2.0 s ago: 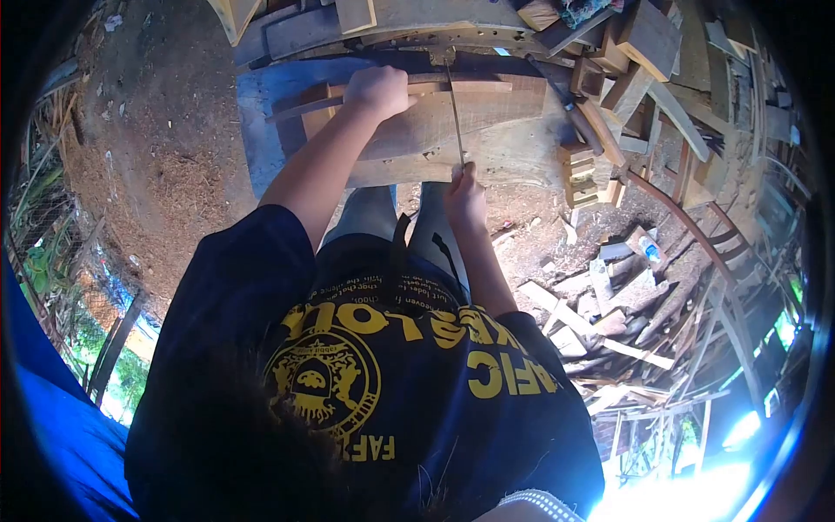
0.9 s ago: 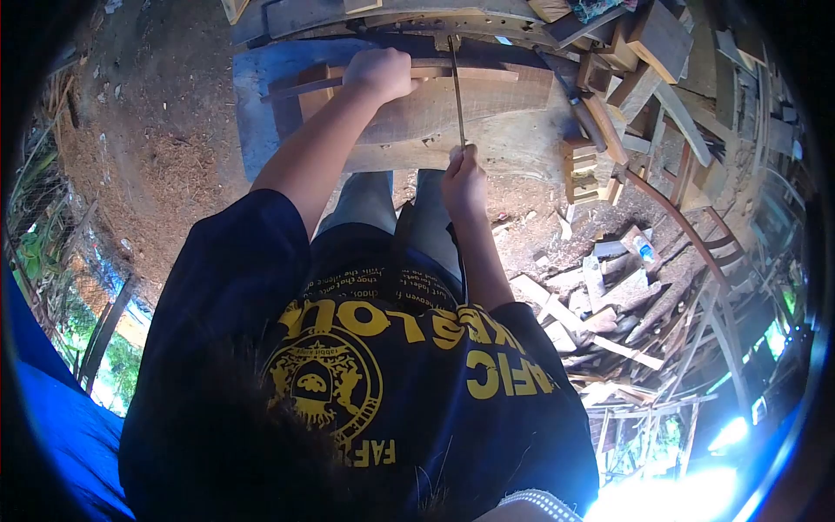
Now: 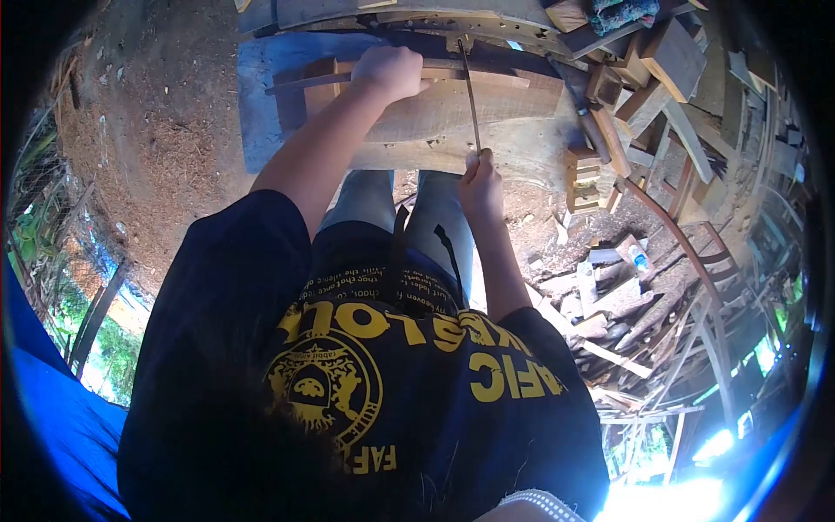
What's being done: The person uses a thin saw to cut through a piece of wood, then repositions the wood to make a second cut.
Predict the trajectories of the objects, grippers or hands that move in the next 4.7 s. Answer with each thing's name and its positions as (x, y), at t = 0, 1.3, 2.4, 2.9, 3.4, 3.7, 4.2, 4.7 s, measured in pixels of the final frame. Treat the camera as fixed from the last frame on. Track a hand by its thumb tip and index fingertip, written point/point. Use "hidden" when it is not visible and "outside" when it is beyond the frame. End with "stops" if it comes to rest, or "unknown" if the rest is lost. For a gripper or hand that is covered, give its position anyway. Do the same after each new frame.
thin hand saw: (471, 104) (454, 73) (467, 84) (465, 75) (466, 76) (467, 92) (469, 84) (468, 85)
right hand: (472, 159)/(476, 155) (460, 129)/(468, 114) (458, 139)/(464, 132) (464, 128)/(469, 125) (464, 132)/(466, 126) (462, 148)/(466, 141) (469, 136)/(472, 135) (473, 139)/(477, 136)

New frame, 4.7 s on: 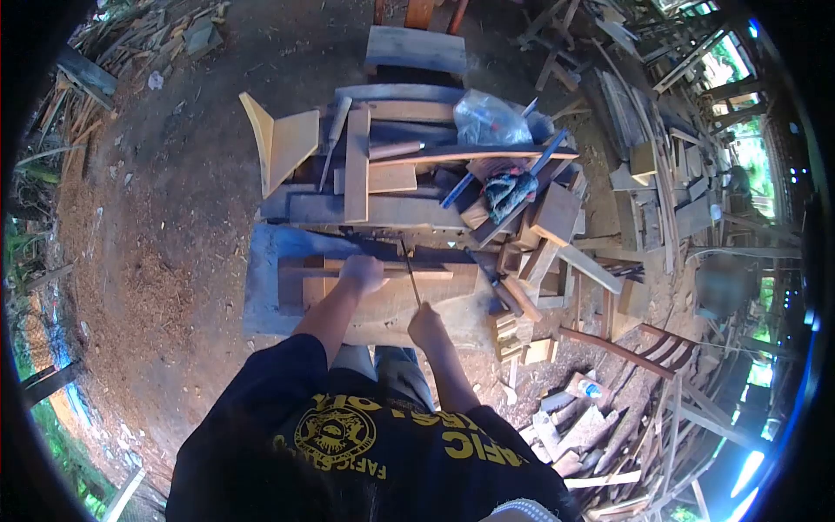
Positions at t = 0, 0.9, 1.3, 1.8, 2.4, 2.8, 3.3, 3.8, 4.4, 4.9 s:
thin hand saw: (412, 279) (412, 275) (412, 275) (412, 274) (410, 267) (409, 266) (410, 266) (411, 277) (414, 298) (416, 299)
right hand: (417, 315)/(420, 313) (418, 316)/(421, 314) (419, 309)/(422, 308) (415, 311)/(419, 308) (413, 308)/(417, 307) (411, 305)/(414, 295) (410, 306)/(415, 295) (412, 316)/(418, 312) (415, 336)/(420, 333) (416, 334)/(421, 332)

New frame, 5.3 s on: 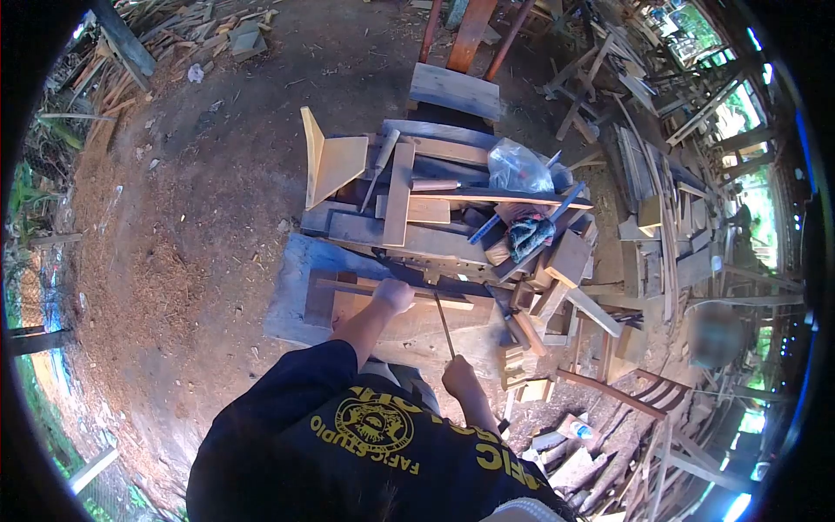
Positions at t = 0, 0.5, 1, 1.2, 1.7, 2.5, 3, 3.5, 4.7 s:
thin hand saw: (446, 329) (445, 323) (445, 327) (446, 320) (445, 321) (442, 317) (443, 312) (441, 311) (438, 319)
right hand: (446, 367)/(451, 366) (445, 356)/(448, 355) (447, 364)/(452, 364) (448, 352)/(451, 352) (448, 354)/(453, 355) (446, 344)/(448, 347) (446, 350)/(448, 351) (445, 353)/(448, 353) (439, 354)/(442, 355)

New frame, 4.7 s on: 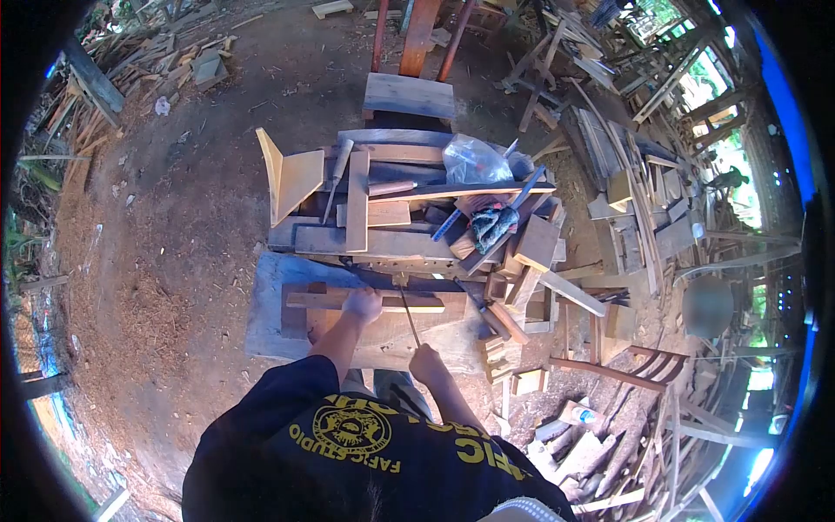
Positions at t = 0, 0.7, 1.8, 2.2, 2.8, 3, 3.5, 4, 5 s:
thin hand saw: (410, 318) (410, 311) (410, 306) (410, 305) (409, 298) (409, 298) (411, 318) (414, 345) (408, 329)
left hand: (377, 304)/(373, 295) (378, 305)/(372, 301) (386, 305)/(374, 293) (386, 304)/(375, 292) (385, 304)/(375, 286) (385, 304)/(376, 286) (383, 304)/(375, 294) (383, 321)/(374, 302) (378, 319)/(374, 304)
right hand: (414, 353)/(419, 354) (413, 344)/(418, 343) (413, 337)/(418, 337) (414, 336)/(418, 337) (413, 329)/(417, 331) (412, 328)/(416, 330) (414, 349)/(418, 351) (412, 376)/(417, 376) (408, 360)/(411, 362)

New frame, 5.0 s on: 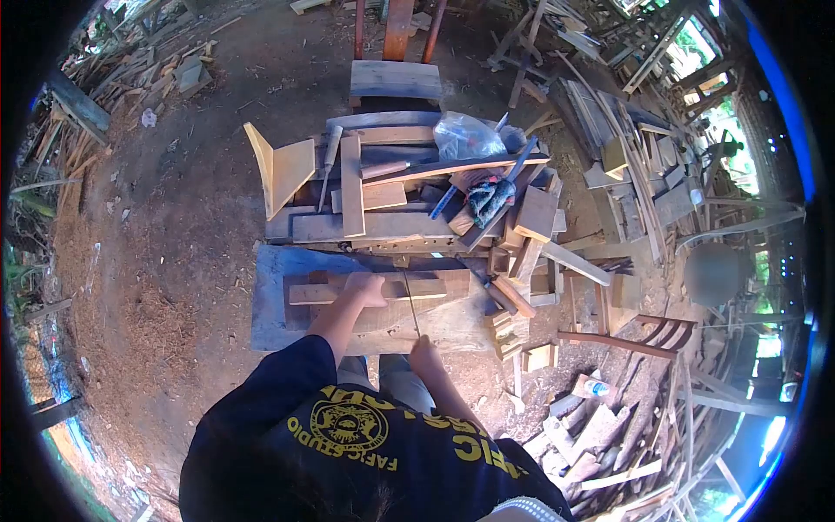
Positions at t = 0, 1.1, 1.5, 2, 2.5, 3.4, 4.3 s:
thin hand saw: (412, 309) (410, 306) (414, 319) (410, 302) (411, 299) stops
right hand: (415, 341)/(418, 343) (414, 333)/(417, 334) (417, 349)/(419, 349) (412, 333)/(413, 333) (417, 327)/(417, 329) (411, 321)/(413, 322) (413, 321)/(414, 323)

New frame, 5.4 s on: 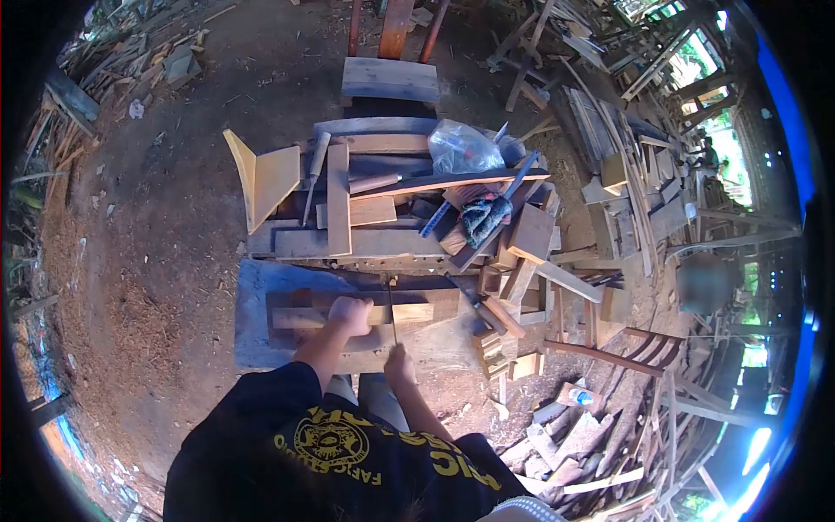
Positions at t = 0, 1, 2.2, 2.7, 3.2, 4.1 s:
thin hand saw: (394, 321) (392, 314) (395, 348) stops
left hand: (366, 328)/(363, 310) (372, 299)/(363, 305) stops
right hand: (393, 349)/(394, 348) (392, 345)/(395, 343) (397, 379)/(397, 380) (399, 374)/(399, 374) (395, 372)/(396, 369) (400, 374)/(402, 374)

